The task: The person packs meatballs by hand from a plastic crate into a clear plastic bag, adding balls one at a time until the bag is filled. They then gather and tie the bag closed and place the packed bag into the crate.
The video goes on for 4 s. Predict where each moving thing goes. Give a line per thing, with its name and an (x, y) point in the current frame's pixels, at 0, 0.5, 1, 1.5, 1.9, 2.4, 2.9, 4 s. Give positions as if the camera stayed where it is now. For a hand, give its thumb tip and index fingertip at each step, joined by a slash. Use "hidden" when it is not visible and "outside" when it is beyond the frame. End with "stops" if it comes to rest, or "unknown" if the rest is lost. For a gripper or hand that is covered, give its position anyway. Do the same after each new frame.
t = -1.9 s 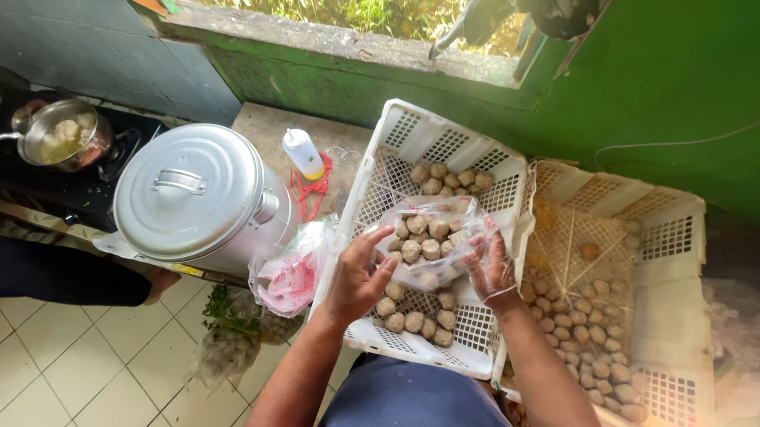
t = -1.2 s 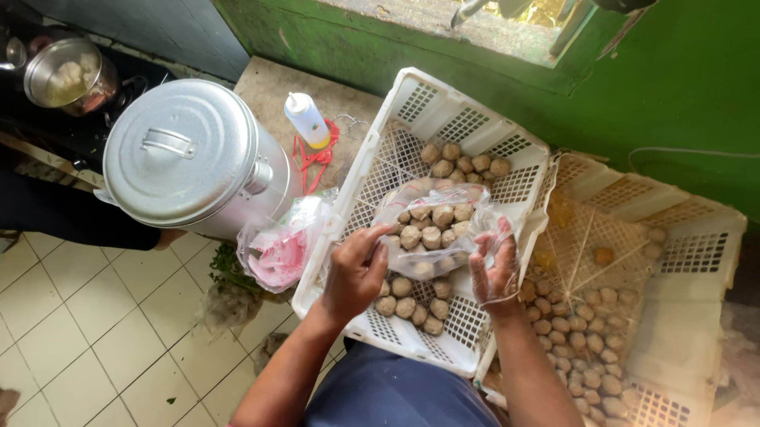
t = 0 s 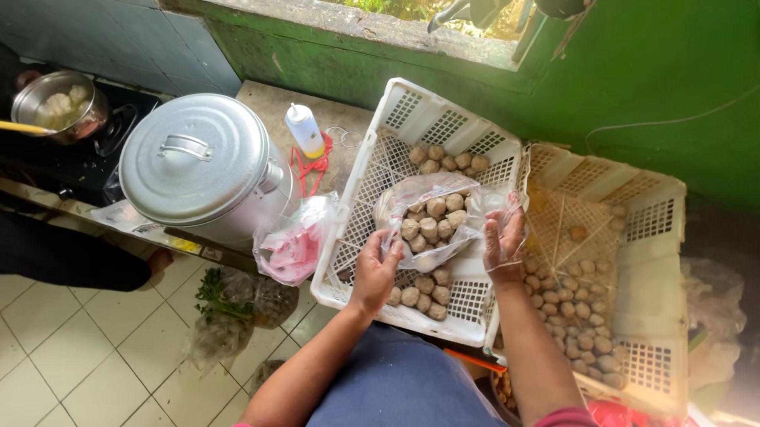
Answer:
clear plastic bag of meatballs: (435, 221) (429, 221) (441, 207) (427, 200) (422, 205) (433, 206) (431, 219) (474, 245)
left hand: (399, 244)/(400, 235) (396, 242)/(401, 243) (401, 185)/(410, 191) (343, 123)/(366, 126) (358, 176)/(358, 153) (395, 200)/(402, 177) (407, 192)/(423, 204) (367, 153)/(409, 182)
right hand: (486, 220)/(510, 189) (472, 222)/(500, 187) (491, 164)/(493, 155) (489, 120)/(485, 126) (492, 150)/(488, 149) (467, 191)/(463, 175) (466, 309)/(473, 290) (536, 333)/(546, 325)

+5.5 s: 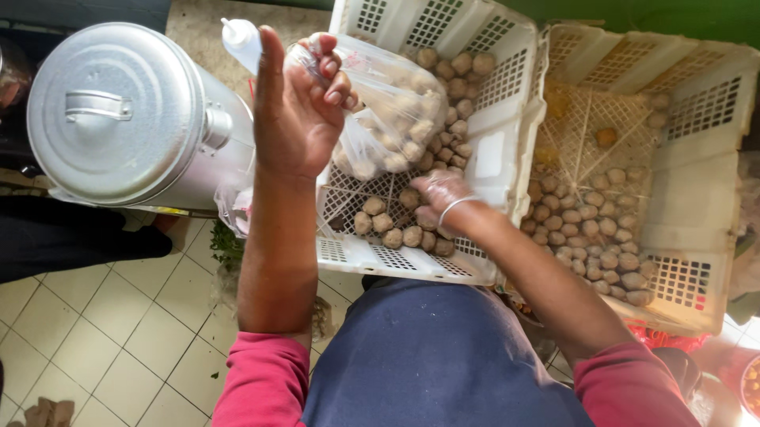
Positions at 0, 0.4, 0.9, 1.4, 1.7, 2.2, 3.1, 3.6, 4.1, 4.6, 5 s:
clear plastic bag of meatballs: (387, 114) (386, 113) (399, 119) (428, 135) (442, 196) (399, 212) (415, 175) (406, 172) (412, 165) stops
left hand: (255, 35)/(328, 43) (266, 38)/(340, 47) (315, 38)/(376, 55) (298, 73)/(367, 91) (376, 151)/(415, 143) (352, 220)/(344, 218) (373, 221)/(380, 196) (387, 250)/(391, 232) (392, 221)/(402, 231) (388, 240)/(384, 231) (389, 240)/(386, 233)
right hand: (416, 213)/(410, 184) (395, 233)/(391, 222) (545, 241)/(549, 225) (573, 272)/(582, 260) (515, 235)/(516, 227) (415, 222)/(405, 201) (461, 96)/(470, 69) (405, 234)/(410, 219) (427, 226)/(429, 226) (401, 225)/(403, 221) (401, 207)/(411, 203)

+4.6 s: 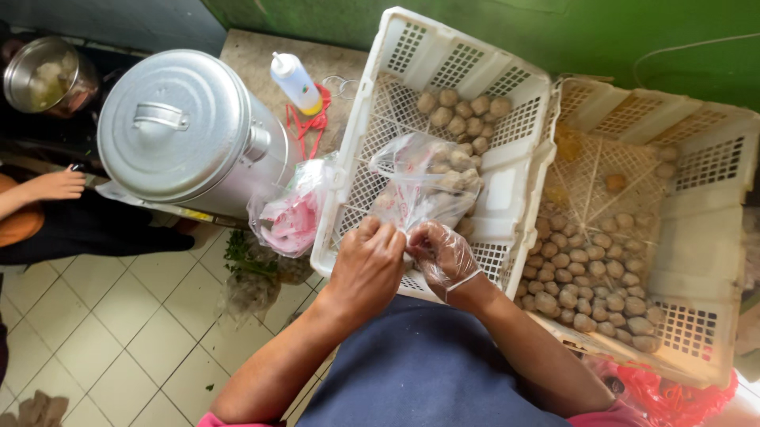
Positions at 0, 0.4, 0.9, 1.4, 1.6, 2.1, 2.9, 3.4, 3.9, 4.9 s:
left hand: (399, 259)/(396, 250) (400, 260)/(397, 253) (396, 247)/(409, 233) (404, 236)/(404, 228) (405, 238)/(404, 226) (407, 251)/(416, 237) (404, 233)/(410, 225) (403, 244)/(410, 234) (395, 253)/(402, 247) (384, 261)/(393, 272)
right hand: (412, 247)/(415, 243) (414, 230)/(423, 227) (414, 230)/(417, 221) (413, 235)/(407, 224) (417, 238)/(413, 229) (419, 228)/(423, 220) (416, 242)/(418, 229) (414, 256)/(413, 230) (427, 258)/(435, 252) (423, 268)/(426, 245)

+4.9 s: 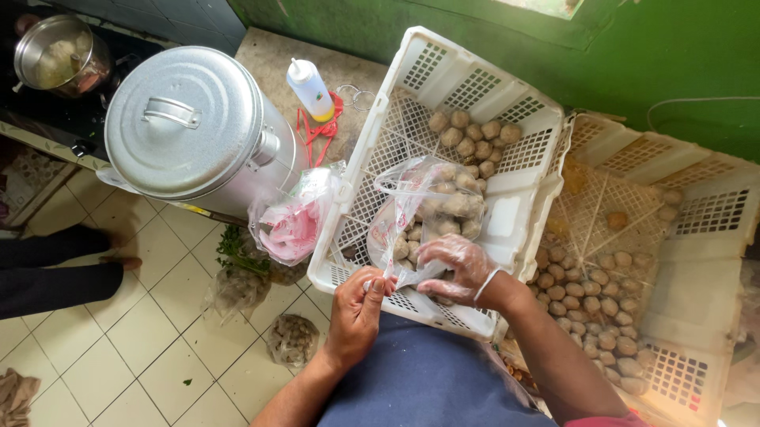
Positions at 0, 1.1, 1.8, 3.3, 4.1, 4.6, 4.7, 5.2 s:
left hand: (382, 279)/(390, 290) (393, 279)/(396, 287) (406, 285)/(403, 290) (377, 290)/(378, 269) (390, 347)/(360, 285) (385, 352)/(356, 285) stops
right hand: (419, 289)/(425, 266) (492, 290)/(502, 275) (506, 285)/(514, 277) (445, 131)/(444, 118) (472, 125)/(474, 106) (457, 120)/(437, 103) (464, 130)/(454, 124) (484, 126)/(479, 118)

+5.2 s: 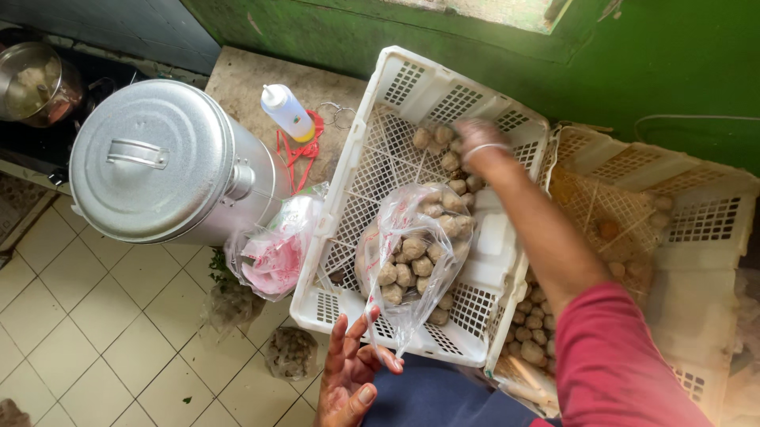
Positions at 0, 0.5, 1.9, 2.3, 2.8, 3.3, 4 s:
clear plastic bag of meatballs: (416, 247) (415, 247) (403, 257) (387, 249) stops
left hand: (369, 389)/(341, 313) (370, 390)/(344, 310) (362, 383)/(338, 285) (337, 238)/(311, 152) (344, 330)/(331, 220) (322, 369)/(320, 261) (277, 313)/(277, 208)
right hand: (470, 137)/(465, 128) (485, 156)/(483, 148) (425, 278)/(405, 247) (474, 285)/(465, 262) (457, 276)/(458, 267) (405, 251)/(398, 225) (446, 280)/(439, 272)

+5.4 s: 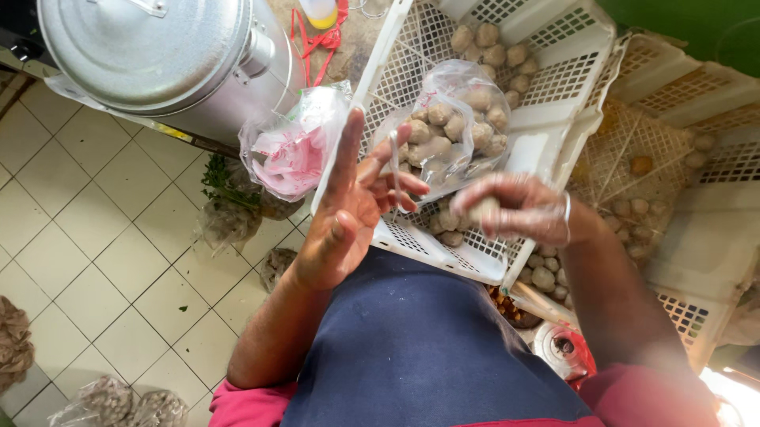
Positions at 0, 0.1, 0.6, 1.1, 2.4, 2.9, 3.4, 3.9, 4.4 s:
clear plastic bag of meatballs: (446, 133) (457, 125) (450, 130) (468, 126) (447, 135) (439, 121) (437, 121) (441, 137) (435, 126)
meatball: (483, 211) (454, 152) hidden hidden hidden hidden hidden hidden hidden
left hand: (338, 223)/(352, 112) (354, 233)/(372, 120) (326, 216)/(341, 109) (334, 236)/(353, 124) (283, 194)/(314, 88) (204, 109)/(243, 40) (172, 102)/(227, 35) (288, 222)/(320, 125) (234, 139)/(269, 50)
right hand: (454, 224)/(437, 204) (453, 181)/(444, 142) (448, 228)/(439, 223) (435, 155)/(439, 123) (451, 214)/(454, 212) (453, 217)/(441, 216) (464, 172)/(467, 158) (445, 208)/(441, 190) (495, 193)/(489, 191)

